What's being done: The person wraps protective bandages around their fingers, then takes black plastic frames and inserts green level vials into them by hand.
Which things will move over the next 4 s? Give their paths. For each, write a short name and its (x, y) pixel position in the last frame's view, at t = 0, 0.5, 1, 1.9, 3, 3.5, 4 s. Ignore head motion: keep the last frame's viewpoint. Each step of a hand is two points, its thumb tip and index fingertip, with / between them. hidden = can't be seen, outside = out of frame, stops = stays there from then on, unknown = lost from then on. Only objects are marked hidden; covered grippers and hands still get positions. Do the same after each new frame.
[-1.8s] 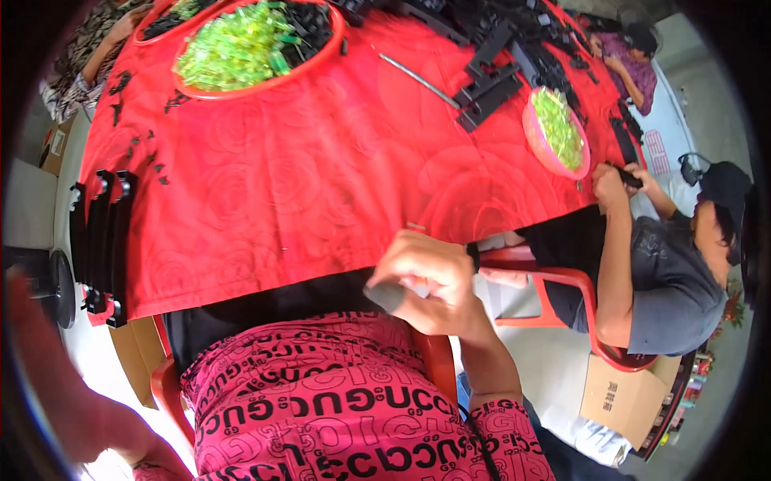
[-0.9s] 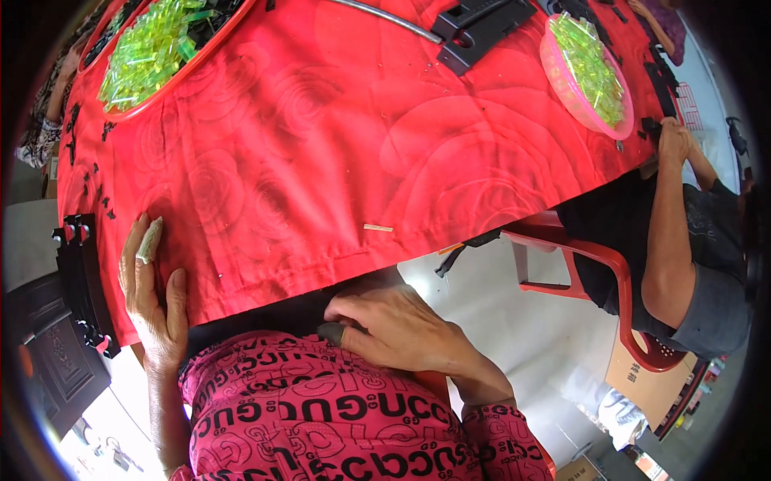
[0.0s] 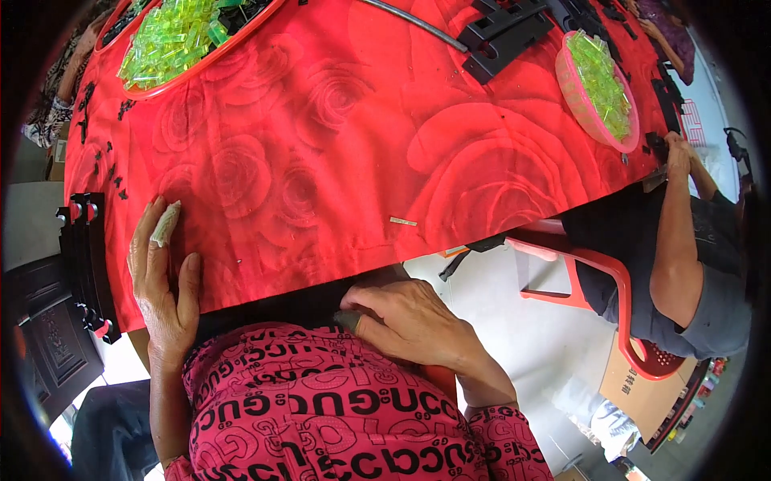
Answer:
left hand: (186, 252)/(174, 207) (187, 251)/(177, 208) (170, 267)/(152, 237) (109, 284)/(59, 267) (97, 280)/(61, 256) (175, 376)/(187, 381) (195, 372)/(206, 380)
right hand: (352, 320)/(351, 307) (351, 321)/(350, 305) (358, 323)/(353, 312) (329, 294)/(341, 207) (462, 313)/(457, 296) (438, 304)/(429, 316) (443, 336)/(438, 339)

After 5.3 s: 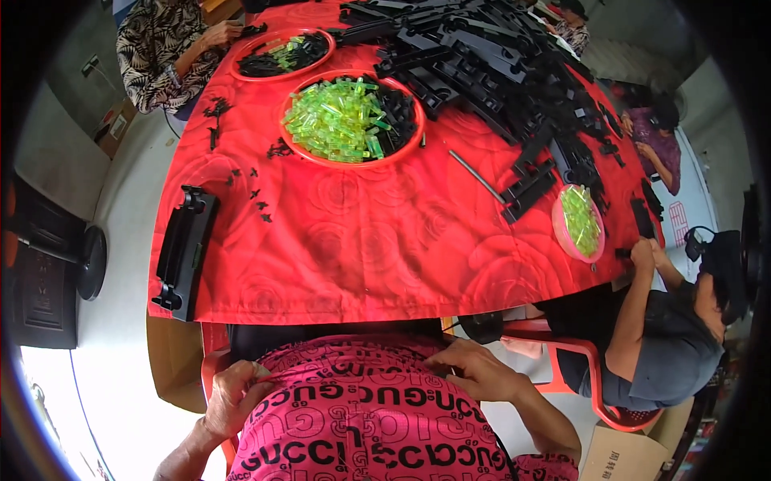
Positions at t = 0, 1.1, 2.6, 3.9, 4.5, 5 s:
black plastic level frame: (528, 184) (528, 184) (531, 187) (526, 147) (340, 261) (325, 249)
left hand: (267, 386)/(266, 379) (263, 347)/(247, 302) (264, 319)/(255, 283) (256, 325)/(241, 289) (312, 289)/(311, 253) (290, 267)/(285, 230)
right hand: (447, 378)/(429, 363) (431, 151)/(434, 143) (516, 187)/(541, 178) (528, 176)/(532, 161) (417, 273)/(405, 260) (405, 261)/(399, 244)

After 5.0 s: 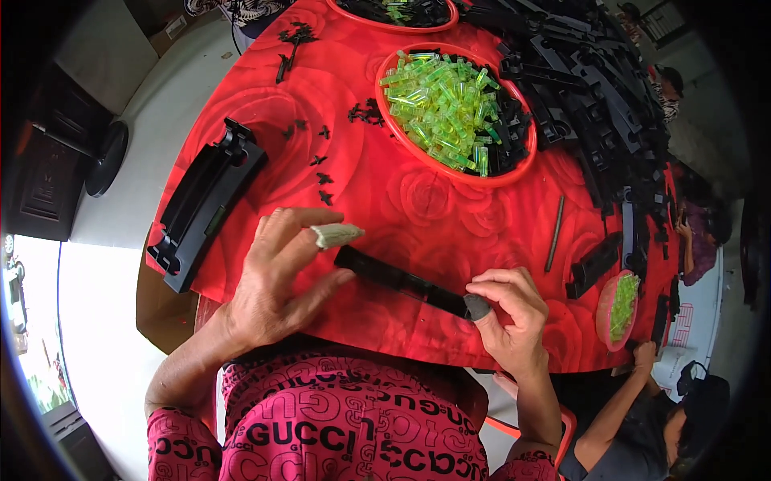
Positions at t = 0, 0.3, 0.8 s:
left hand: (343, 274)/(355, 231) (237, 241)/(267, 165) (257, 251)/(269, 183)
right hand: (470, 303)/(474, 285) (509, 183)/(508, 165) (499, 158)/(504, 140)

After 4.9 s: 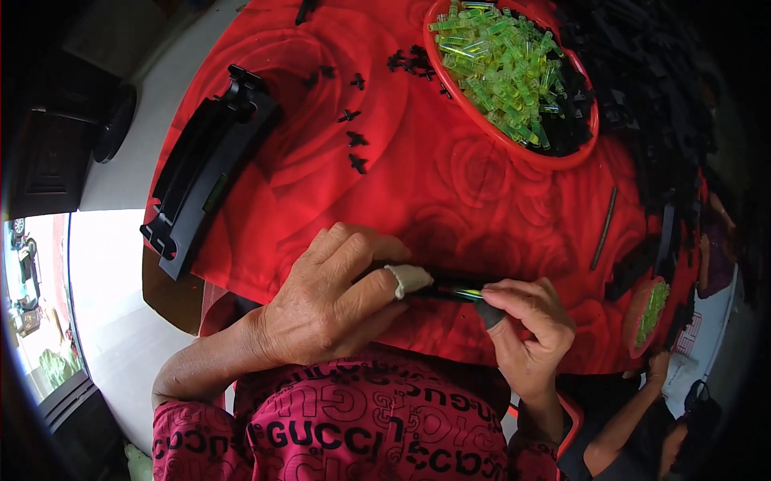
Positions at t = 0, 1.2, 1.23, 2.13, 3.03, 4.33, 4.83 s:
black plastic level frame: (443, 289) (452, 300) (452, 300) (459, 304) (462, 302) (454, 305) (447, 306)
left hand: (390, 304)/(420, 273) (400, 323)/(407, 312) (399, 324)/(407, 313) (413, 320)/(418, 302) (410, 316)/(428, 295) (410, 317)/(423, 306) (400, 314)/(418, 307)
right hand: (485, 309)/(487, 291) (488, 322)/(481, 301) (488, 322)/(481, 302) (498, 334)/(482, 311) (499, 333)/(497, 309) (487, 310)/(490, 290) (490, 312)/(497, 296)

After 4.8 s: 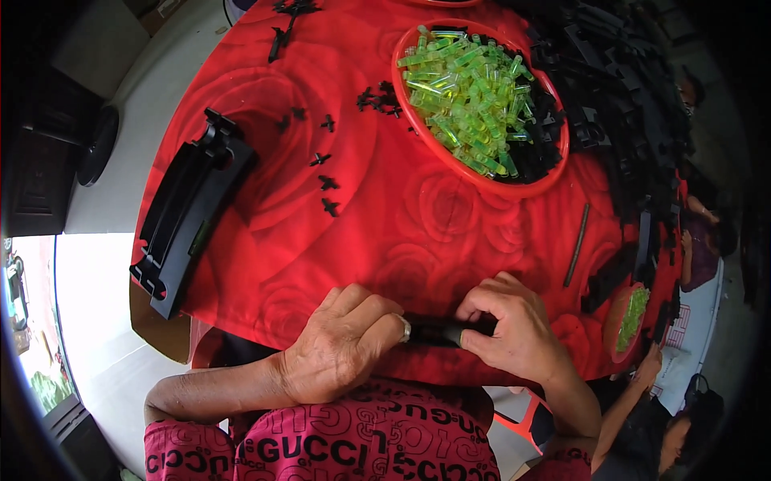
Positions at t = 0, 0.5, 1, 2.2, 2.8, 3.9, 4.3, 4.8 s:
black plastic level frame: (424, 331) (418, 330) (428, 311) (410, 332) (412, 344) (443, 317) (445, 312) (437, 322)
small black plastic clip: hidden hidden hidden (439, 325) (425, 348) (468, 298) (473, 282) (481, 267)
left hand: (379, 341)/(395, 335) (376, 340)/(385, 336) (366, 325)/(378, 319) (402, 344)/(414, 304) (380, 348)/(398, 332) (420, 319)/(424, 294) (427, 321)/(424, 293) (409, 327)/(407, 304)
right hand: (466, 334)/(471, 320) (452, 336)/(458, 321) (563, 184)/(564, 179) (469, 342)/(475, 333) (445, 378)/(458, 353) (477, 304)/(485, 296) (487, 287)/(497, 280) (491, 276)/(503, 268)

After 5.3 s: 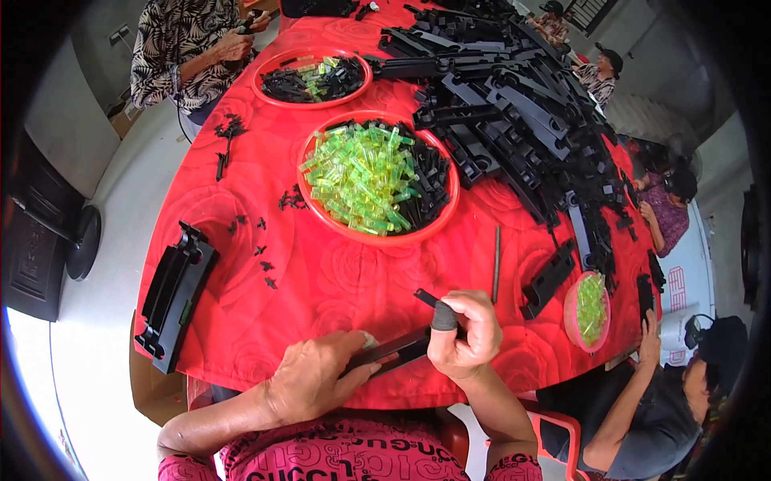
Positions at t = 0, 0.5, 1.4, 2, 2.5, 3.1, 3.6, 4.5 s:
black plastic level frame: (385, 354) (388, 346) (389, 347) (382, 348) (380, 352) (364, 359) (364, 371) (355, 389)
small black plastic clip: (429, 298) (415, 290) (404, 294) (400, 297) (400, 301) (402, 306) (360, 384) (359, 398)
left hand: (373, 369)/(366, 352) (370, 360)/(353, 353) (382, 354)/(355, 346) (374, 358)/(350, 346) (378, 361)/(352, 348) (324, 376)/(342, 353) (318, 390)/(336, 372) (338, 401)/(331, 388)
right hand: (439, 305)/(446, 297) (422, 295)/(429, 285) (411, 304)/(418, 291) (409, 304)/(415, 294) (413, 308)/(416, 298) (424, 316)/(426, 302) (386, 388)/(371, 377) (382, 390)/(384, 383)

